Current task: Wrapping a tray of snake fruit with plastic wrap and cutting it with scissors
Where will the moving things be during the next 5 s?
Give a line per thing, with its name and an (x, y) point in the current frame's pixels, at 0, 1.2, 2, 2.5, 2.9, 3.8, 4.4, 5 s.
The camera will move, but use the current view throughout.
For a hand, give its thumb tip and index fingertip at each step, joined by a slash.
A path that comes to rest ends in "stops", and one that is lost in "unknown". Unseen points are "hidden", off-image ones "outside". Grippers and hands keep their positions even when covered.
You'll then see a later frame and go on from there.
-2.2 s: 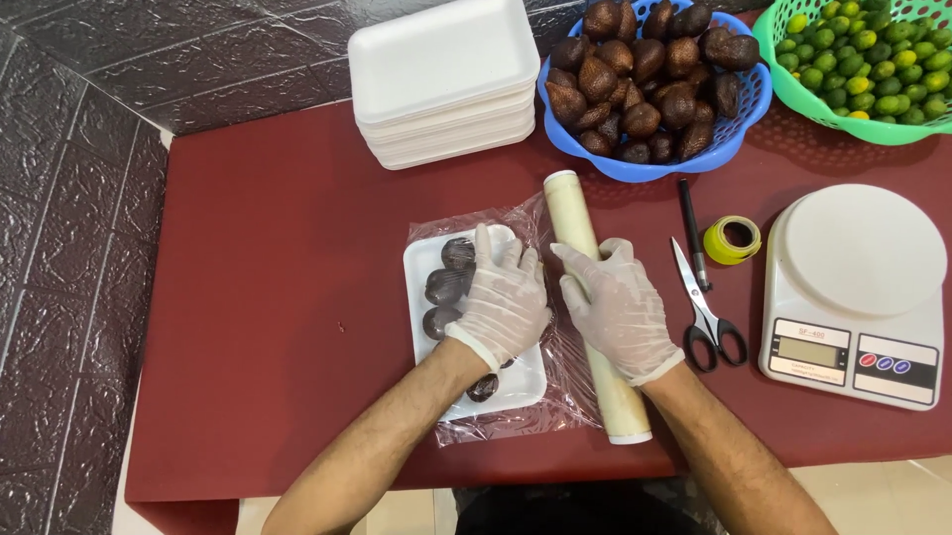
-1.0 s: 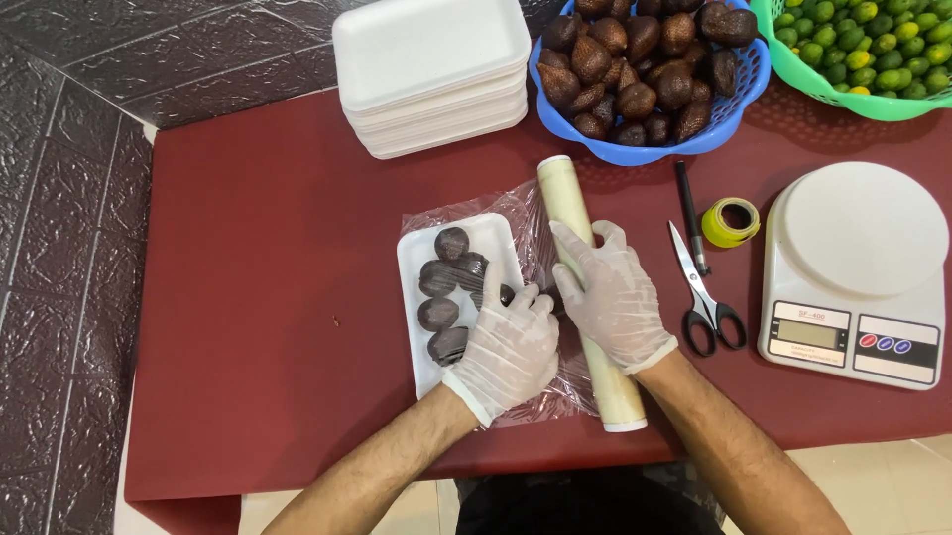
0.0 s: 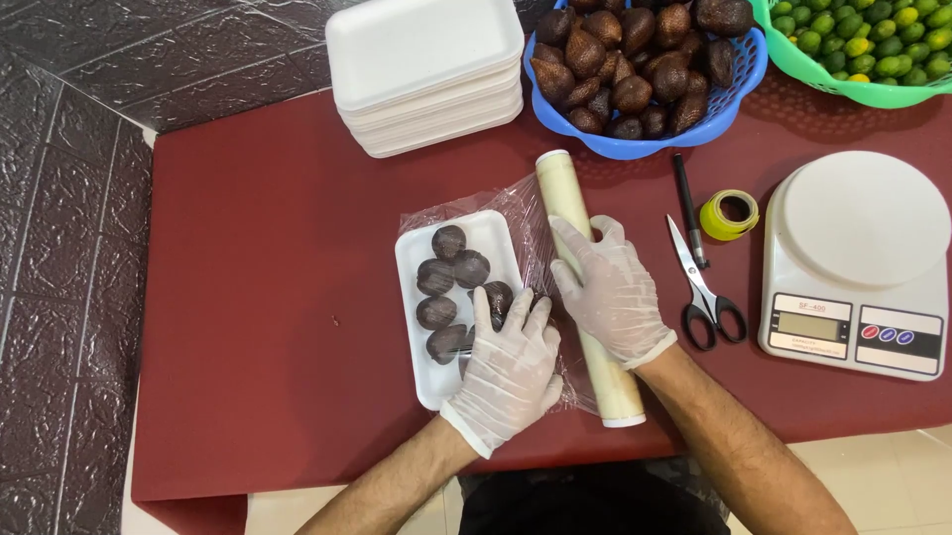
black-handled scissors: (701, 290) (701, 290) (706, 306) (718, 365) (743, 394) (635, 491) (630, 471) (630, 461)
left hand: (554, 379)/(547, 333) (584, 325)/(591, 258) (599, 346)/(601, 254) (601, 345)/(603, 254) (601, 345)/(603, 254) (595, 297)/(603, 229) stops
right hand: (558, 268)/(554, 223) (631, 314)/(643, 266) (719, 350)/(713, 318) (735, 411)/(730, 372) (745, 442)/(745, 388) outside/(616, 523) (632, 520)/(608, 485) (643, 523)/(610, 479)

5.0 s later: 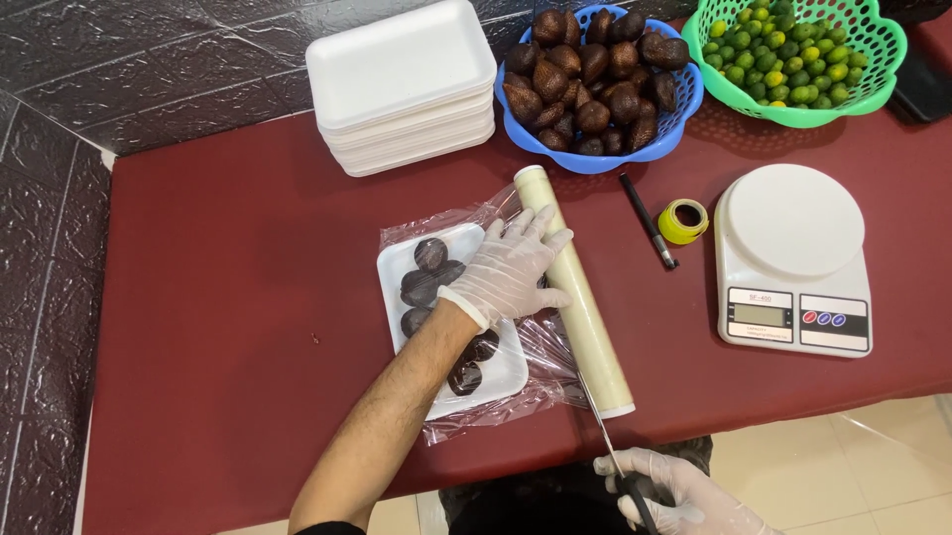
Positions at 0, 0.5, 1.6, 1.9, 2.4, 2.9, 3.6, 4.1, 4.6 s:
black-handled scissors: (611, 450) (607, 439) (601, 418) (599, 415) (597, 412) (594, 399) (587, 388) (580, 375) (576, 368)
left hand: (568, 302)/(567, 231) (567, 302)/(568, 230) (568, 301)/(569, 231) (569, 302)/(570, 231) (567, 302)/(568, 233) (568, 301)/(570, 234) (562, 278)/(567, 237) (551, 266)/(569, 238) (548, 268)/(565, 233)
right hand: (629, 507)/(594, 471) (608, 478)/(588, 459) (603, 449)/(585, 432) (600, 446)/(584, 428) (604, 450)/(583, 428) (598, 427)/(603, 414) (593, 425)/(600, 402) (586, 399)/(588, 388) (583, 393)/(585, 380)

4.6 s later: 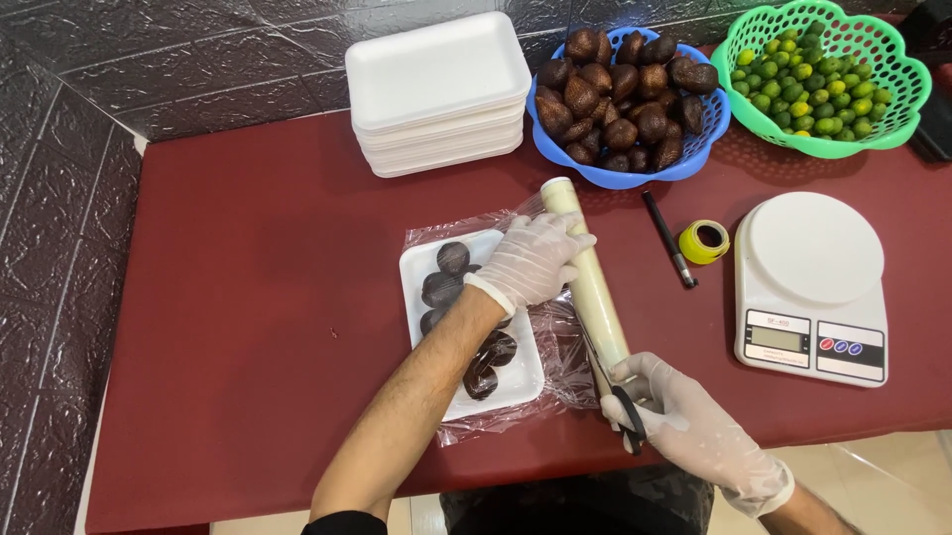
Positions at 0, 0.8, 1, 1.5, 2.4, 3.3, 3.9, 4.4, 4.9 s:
black-handled scissors: (604, 374) (599, 360) (596, 351) (592, 340) (586, 324) (581, 312) (581, 317) (577, 301) (575, 292)
left hand: (574, 276)/(592, 243) (572, 276)/(588, 242) (572, 275)/(589, 240) (551, 255)/(587, 240) (554, 251)/(585, 241) (559, 364)/(552, 364) (621, 457)/(643, 419) (624, 469)/(643, 422) (622, 470)/(643, 422)
right hand: (609, 400)/(610, 388) (598, 379)/(604, 366) (594, 369)/(598, 360) (588, 362)/(595, 348) (574, 352)/(589, 331) (575, 330)/(583, 319) (576, 334)/(582, 321) (571, 315)/(580, 311) (566, 305)/(579, 300)

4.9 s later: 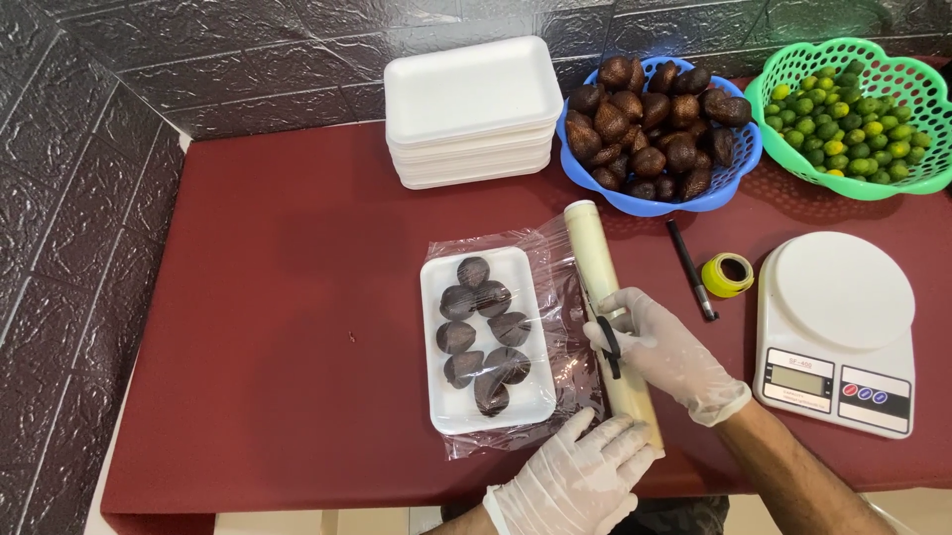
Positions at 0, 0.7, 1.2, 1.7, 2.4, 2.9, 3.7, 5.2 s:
black-handled scissors: (593, 312) (591, 303) (586, 290) (583, 284) (579, 275) (574, 258) (571, 248) (698, 359)
left hand: (631, 497)/(655, 449) (640, 476)/(643, 430) (640, 465)/(643, 405) (631, 458)/(646, 393) (632, 453)/(642, 390) (636, 450)/(645, 387) (636, 447)/(643, 383) (440, 228)/(450, 228)
right hand: (584, 324)/(597, 321) (583, 317)/(592, 310) (579, 303)/(587, 298) (577, 301)/(586, 293) (573, 291)/(582, 281) (568, 270)/(578, 265) (564, 263)/(575, 252) (633, 426)/(667, 363)

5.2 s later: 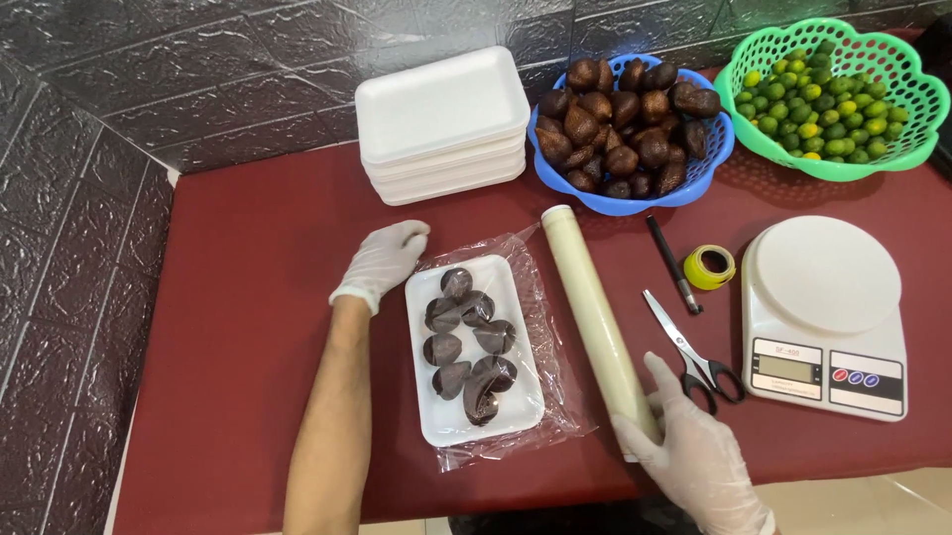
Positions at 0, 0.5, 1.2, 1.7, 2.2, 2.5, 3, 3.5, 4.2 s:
white foam tray of snake fruit: (474, 349) (477, 348) (472, 354) (464, 368) (466, 374) (468, 376) (480, 367) stops
roll of plastic wrap: (599, 333) (638, 325) (631, 327) (627, 325) (627, 325) (616, 316) (621, 321) (629, 322) (634, 333)
left hand: (418, 240)/(430, 238) (398, 294)/(400, 263) (382, 318)/(369, 293) (364, 376)/(344, 354) (376, 415)/(351, 403) (385, 428)/(361, 418) (405, 431)/(377, 423) (418, 434)/(393, 428) (368, 310)/(376, 335)
right hand: (619, 422)/(652, 357) (663, 412)/(697, 366) (658, 425)/(668, 402) (605, 413)/(622, 378) (603, 392)/(606, 354) (617, 381)/(630, 326) (626, 382)/(648, 325) (631, 381)/(653, 322) (565, 295)/(582, 247)

